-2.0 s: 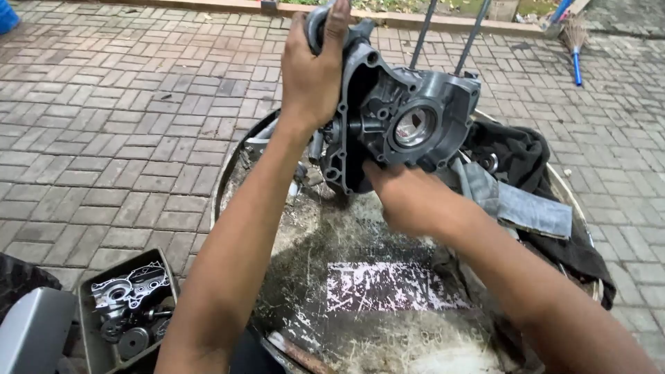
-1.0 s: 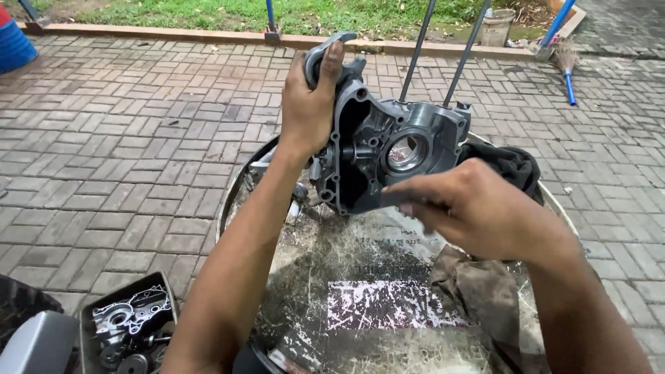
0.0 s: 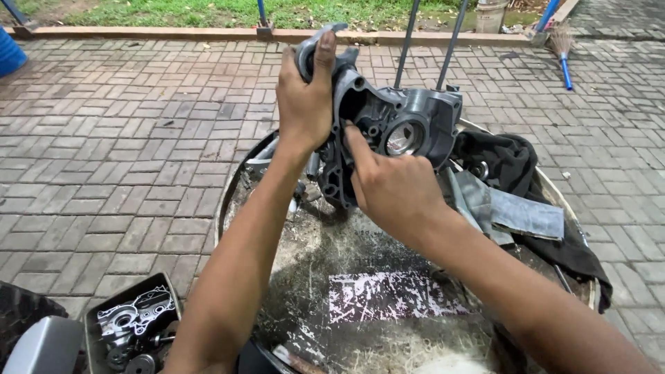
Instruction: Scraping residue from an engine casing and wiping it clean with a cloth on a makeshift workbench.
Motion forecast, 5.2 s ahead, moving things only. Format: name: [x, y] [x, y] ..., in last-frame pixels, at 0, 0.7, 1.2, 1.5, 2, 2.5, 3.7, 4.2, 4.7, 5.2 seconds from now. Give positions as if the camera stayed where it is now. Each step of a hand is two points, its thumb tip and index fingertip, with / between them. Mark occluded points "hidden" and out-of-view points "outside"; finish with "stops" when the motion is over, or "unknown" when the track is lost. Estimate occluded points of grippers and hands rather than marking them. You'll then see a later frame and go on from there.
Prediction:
small dark folded piece of sandpaper: [370, 167] [376, 180] [409, 151] [399, 162] [387, 160] stops
left hand: [327, 40]/[330, 61] [326, 44]/[330, 68] [323, 43]/[329, 62] [327, 44]/[329, 64] [322, 46]/[321, 71] [324, 46]/[326, 66] [326, 47]/[327, 67] [324, 45]/[330, 61] [326, 46]/[327, 69] [327, 48]/[329, 68]
right hand: [363, 167]/[349, 129] [392, 192]/[376, 200] [409, 170]/[401, 122] [405, 172]/[398, 168] [387, 168]/[374, 161] [390, 168]/[377, 164] [381, 169]/[377, 167] [384, 167]/[380, 169] [375, 172]/[372, 174] [381, 173]/[376, 177]

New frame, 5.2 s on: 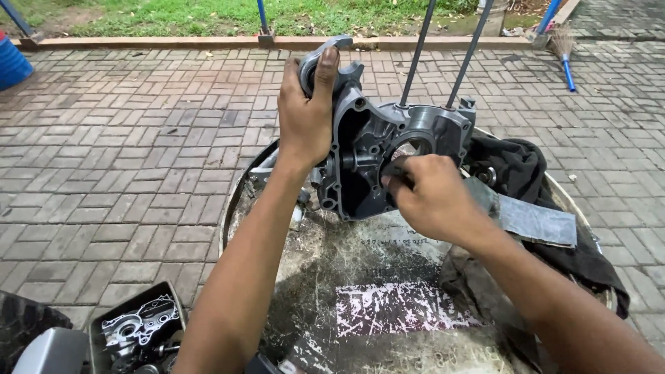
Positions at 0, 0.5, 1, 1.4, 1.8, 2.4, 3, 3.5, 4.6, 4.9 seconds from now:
small dark folded piece of sandpaper: [394, 170] [396, 180] [395, 180] [393, 180] [434, 163] [396, 195] [399, 197] [445, 172] [420, 189] [466, 165]
left hand: [331, 59]/[332, 78] [333, 64]/[335, 79] [330, 65]/[332, 84] [329, 65]/[332, 80] [332, 64]/[332, 80] [329, 73]/[332, 73] [328, 67]/[331, 82] [334, 64]/[334, 82] [335, 69]/[335, 76] [331, 65]/[289, 55]
right hand: [386, 183]/[381, 187] [402, 198]/[405, 209] [403, 198]/[393, 209] [395, 194]/[397, 208] [420, 178]/[418, 180] [404, 212]/[400, 211] [395, 215]/[385, 207] [444, 181]/[435, 194] [438, 200]/[429, 212] [464, 183]/[451, 183]

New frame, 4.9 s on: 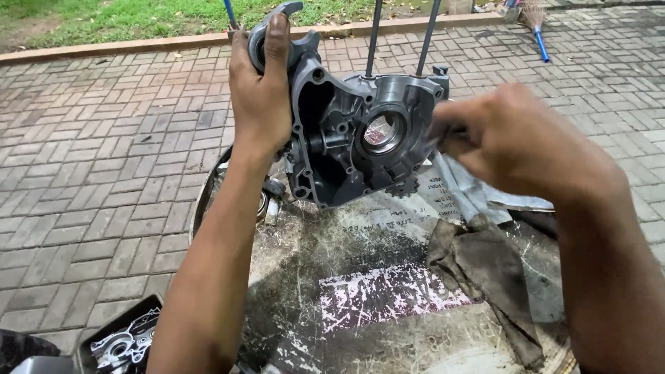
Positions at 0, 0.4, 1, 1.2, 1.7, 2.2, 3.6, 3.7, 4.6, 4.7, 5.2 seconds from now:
grey metal engine casing with two long studs: [359, 128] [360, 128] [356, 129] [356, 128] [362, 119] [366, 116] [356, 121] [353, 119] [345, 113] [343, 113] [350, 120]
small dark folded piece of sandpaper: [442, 131] [400, 164] [413, 140] [418, 132] [416, 120] [401, 129] [410, 130] [399, 135] [372, 146] [377, 150] [388, 141]
left hand: [275, 27]/[236, 28] [279, 28]/[238, 29] [275, 34]/[282, 41] [276, 32]/[271, 34] [288, 28]/[238, 27] [295, 29]/[283, 49] [276, 29]/[269, 11] [270, 30]/[268, 17] [253, 29]/[244, 15] [249, 29]/[253, 30] [258, 32]/[237, 19]
right hand: [442, 151]/[428, 153] [418, 174]/[399, 177] [415, 160]/[397, 163] [423, 151]/[410, 156] [427, 129]/[422, 130] [403, 148]/[403, 153] [397, 143]/[392, 138] [386, 148]/[391, 136] [381, 156]/[384, 157] [374, 154]/[380, 156] [382, 146]/[374, 141]

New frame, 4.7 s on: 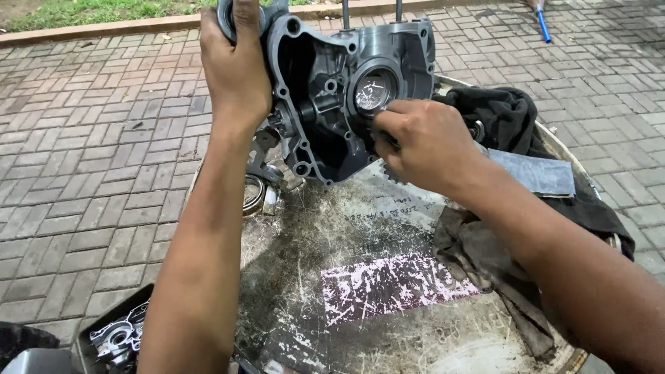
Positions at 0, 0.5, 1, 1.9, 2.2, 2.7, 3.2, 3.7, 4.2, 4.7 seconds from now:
grey metal engine casing with two long studs: [347, 93] [354, 101] [375, 107] [370, 111] [369, 110] [375, 109] [375, 111] [372, 114] stops
small dark folded piece of sandpaper: [382, 134] [395, 124] [382, 126] [377, 141] [386, 131] [385, 125] [394, 113] [387, 105] [438, 61] [426, 61]
left hand: outside outside outside outside outside outside/[288, 25] [293, 0]/[286, 29] [290, 0]/[286, 23] [293, 6]/[287, 30] [288, 6]/[286, 23]
right hand: [379, 138]/[386, 141] [389, 130]/[380, 124] [386, 144]/[375, 152] [370, 154]/[374, 161] [381, 148]/[378, 154] [384, 151]/[389, 159] [389, 142]/[378, 137] [401, 92]/[384, 112] [435, 43]/[446, 48] [419, 65]/[433, 65]

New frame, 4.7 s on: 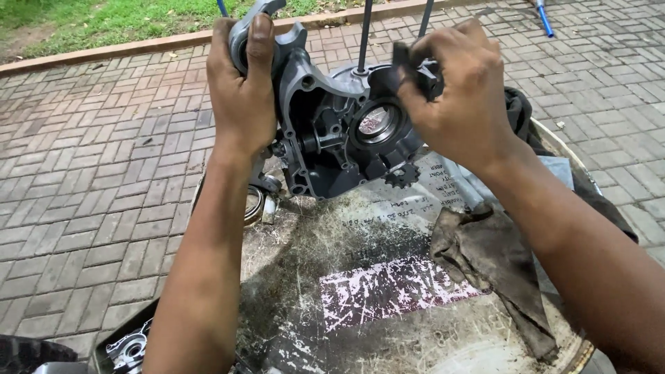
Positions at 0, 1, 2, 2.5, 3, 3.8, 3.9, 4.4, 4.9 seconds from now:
grey metal engine casing with two long studs: [351, 123] [358, 124] [352, 126] [356, 124] [359, 120] [373, 124] stops
small dark folded piece of sandpaper: [405, 66] [394, 81] [388, 81] [423, 79] [418, 69] [426, 95] [424, 89] [471, 10] [438, 31]
left hand: [262, 25]/[268, 40] [273, 30]/[277, 36] [267, 37]/[271, 44] [272, 32]/[272, 44] [281, 30]/[276, 49] [327, 42]/[307, 42] [323, 42]/[308, 43] [316, 35]/[299, 43] [316, 37]/[300, 41]
right hand: [398, 71]/[413, 69] [397, 83]/[396, 66] [387, 87]/[397, 67] [406, 89]/[418, 72] [413, 69]/[408, 60] [411, 102]/[407, 89] [427, 96]/[420, 78] [457, 7]/outside [426, 32]/[422, 24]

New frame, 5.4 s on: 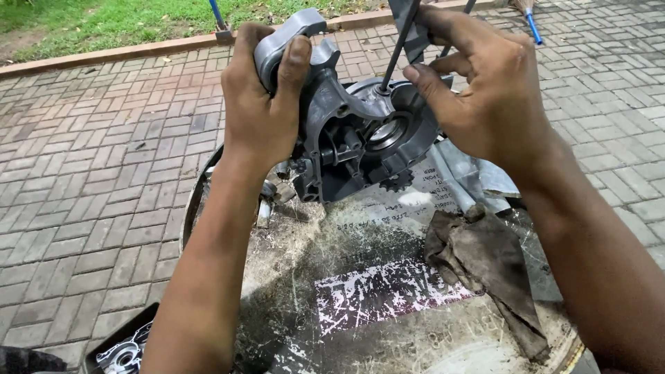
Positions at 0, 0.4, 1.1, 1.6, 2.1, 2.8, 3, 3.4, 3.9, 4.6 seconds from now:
grey metal engine casing with two long studs: [362, 130] [364, 134] [363, 145] [370, 151] [361, 162] [360, 158] [363, 156] [357, 153] [356, 155] [358, 149]
small dark folded piece of sandpaper: [409, 25] [404, 27] [386, 80] [398, 74] [414, 23] [384, 97] [395, 44] [396, 12] [382, 76] outside
left hand: [303, 46]/[290, 53] [304, 56]/[292, 59] [288, 86]/[299, 78] [298, 92]/[318, 63] [299, 94]/[324, 100] [294, 87]/[325, 95] [288, 81]/[308, 106] [290, 83]/[305, 107] [297, 81]/[324, 110] [291, 83]/[330, 89]
right hand: [404, 69]/[413, 11] [399, 85]/[412, 32] [382, 75]/[379, 65] [402, 58]/[395, 64] outside [376, 88]/[375, 86] [391, 28]/[390, 24] outside [371, 64]/[372, 88] outside

